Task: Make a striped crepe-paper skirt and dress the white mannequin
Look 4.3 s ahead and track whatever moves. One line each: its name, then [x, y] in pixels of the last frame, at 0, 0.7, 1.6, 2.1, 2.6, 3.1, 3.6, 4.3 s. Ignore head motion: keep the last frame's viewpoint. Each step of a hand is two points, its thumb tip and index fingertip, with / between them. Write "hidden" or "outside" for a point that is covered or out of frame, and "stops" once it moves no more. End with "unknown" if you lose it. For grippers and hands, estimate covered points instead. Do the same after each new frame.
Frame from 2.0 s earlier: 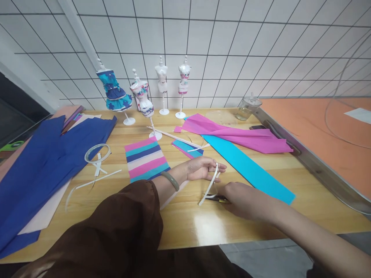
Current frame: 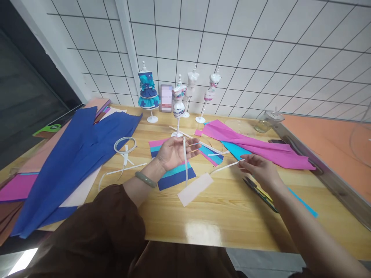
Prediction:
white double-sided tape strip: [185, 160] [217, 178] [209, 170] [232, 164] [227, 171] stops
white tape strip offcut: [225, 167] [226, 170] [233, 170] [232, 171] [234, 170] [231, 171] stops
left hand: [184, 141]/[185, 141] [212, 160]/[217, 162] [206, 154]/[209, 155] [217, 152]/[219, 152] [217, 156]/[219, 157] [221, 158]/[222, 159] [218, 157]/[222, 158] [217, 156]/[220, 157]
right hand: [239, 161]/[240, 159] [236, 168]/[233, 167] [245, 167]/[241, 170] [242, 169]/[236, 170] [243, 169]/[239, 171] [262, 160]/[257, 159] [253, 162]/[251, 163] [249, 163]/[248, 163]

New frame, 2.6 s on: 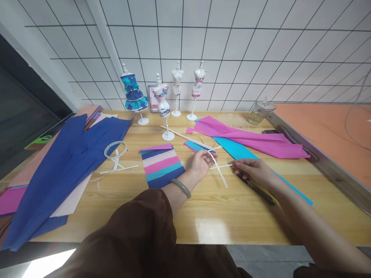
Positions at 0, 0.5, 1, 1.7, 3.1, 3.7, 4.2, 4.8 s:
white double-sided tape strip: [218, 167] [217, 169] [217, 168] [216, 167] [212, 166] stops
black and yellow thread snips: [257, 189] [257, 189] [257, 189] [257, 189] [244, 186] [227, 173] stops
left hand: [207, 153]/[209, 153] [211, 155]/[212, 156] [208, 154]/[211, 155] [207, 153]/[210, 153] [203, 152]/[206, 153] [204, 151]/[206, 152] [204, 151]/[206, 152] [201, 149]/[203, 149]
right hand: [234, 164]/[231, 166] [252, 153]/[247, 153] [243, 156]/[242, 157] [239, 157]/[239, 158] [238, 181]/[244, 185] [223, 168]/[226, 171] [221, 170]/[224, 173] [221, 170]/[223, 174]

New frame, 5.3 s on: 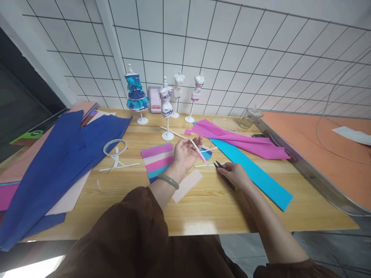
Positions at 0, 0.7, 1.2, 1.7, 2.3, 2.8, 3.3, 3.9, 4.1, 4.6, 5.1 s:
white double-sided tape strip: [198, 149] [152, 157] [163, 164] [183, 176] [201, 151] [190, 160] [187, 166] [190, 161] [179, 160] [173, 173] [169, 177]
left hand: [190, 140]/[191, 140] [141, 143]/[143, 143] [158, 156]/[158, 158] [162, 165]/[164, 160] [148, 158]/[152, 151] [160, 163]/[164, 161] [139, 138]/[137, 137] [161, 161]/[165, 155] [160, 155]/[165, 157] [157, 160]/[159, 178] [153, 183]/[150, 189]
right hand: [217, 169]/[219, 172] [219, 168]/[225, 172] [193, 167]/[193, 169] [184, 179]/[184, 184] [199, 156]/[196, 163] [194, 167]/[191, 176] [189, 169]/[188, 181] [193, 168]/[193, 174] [190, 169]/[188, 173] [198, 173]/[185, 166] [195, 177]/[181, 169]

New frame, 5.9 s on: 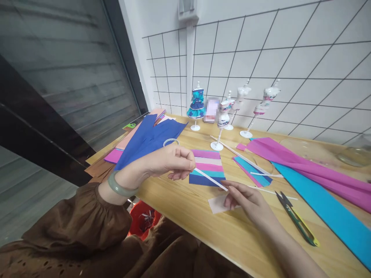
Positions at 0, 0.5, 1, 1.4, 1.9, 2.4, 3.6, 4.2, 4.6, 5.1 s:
left hand: [196, 168]/[188, 172] [205, 172]/[194, 177] [190, 180]/[183, 184] [191, 178]/[188, 182] [190, 179]/[188, 183] [190, 179]/[188, 183] [189, 180]/[187, 185] [188, 181]/[187, 185] [186, 179]/[184, 183] [184, 161]/[183, 176]
right hand: [228, 187]/[219, 185] [235, 188]/[225, 195] [236, 191]/[237, 199] [231, 183]/[233, 189] [229, 184]/[230, 190] [228, 185]/[229, 190] [227, 185]/[229, 190] [228, 185]/[233, 192] [230, 182]/[234, 187] [194, 196]/[190, 189]

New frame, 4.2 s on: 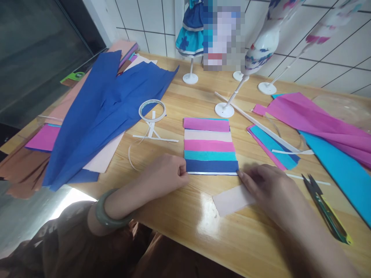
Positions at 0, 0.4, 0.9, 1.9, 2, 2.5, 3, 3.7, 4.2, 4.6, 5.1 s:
white double-sided tape strip: [212, 173] [212, 174] [210, 175] [204, 176] [209, 175] [210, 173] [203, 177] hidden hidden hidden hidden
left hand: [183, 175]/[181, 181] [179, 173]/[176, 179] [175, 147]/[174, 168] [191, 185]/[195, 177] [191, 187]/[190, 184] [190, 186]/[185, 185] [168, 146]/[171, 152] [172, 153]/[174, 157] [174, 154]/[174, 159] stops
right hand: [239, 174]/[245, 180] [249, 175]/[252, 178] [192, 199]/[187, 187] [208, 201]/[204, 191] [212, 199]/[207, 191] [230, 193]/[229, 184] [211, 188]/[209, 182] [188, 174]/[189, 177] [187, 174]/[189, 180] [186, 172]/[190, 175] [192, 176]/[192, 186]

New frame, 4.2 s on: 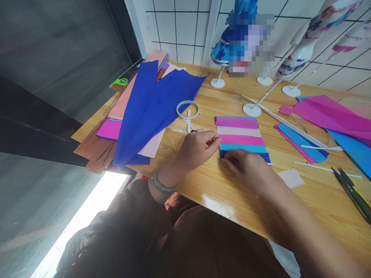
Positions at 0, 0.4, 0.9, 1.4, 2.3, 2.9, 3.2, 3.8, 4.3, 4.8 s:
left hand: [223, 139]/[219, 145] [221, 140]/[219, 146] [222, 142]/[219, 148] [227, 158]/[228, 165] [224, 162]/[228, 168] [225, 162]/[227, 168] [224, 162]/[227, 168] [224, 162]/[229, 168] [224, 163]/[227, 170] [225, 162]/[225, 170]

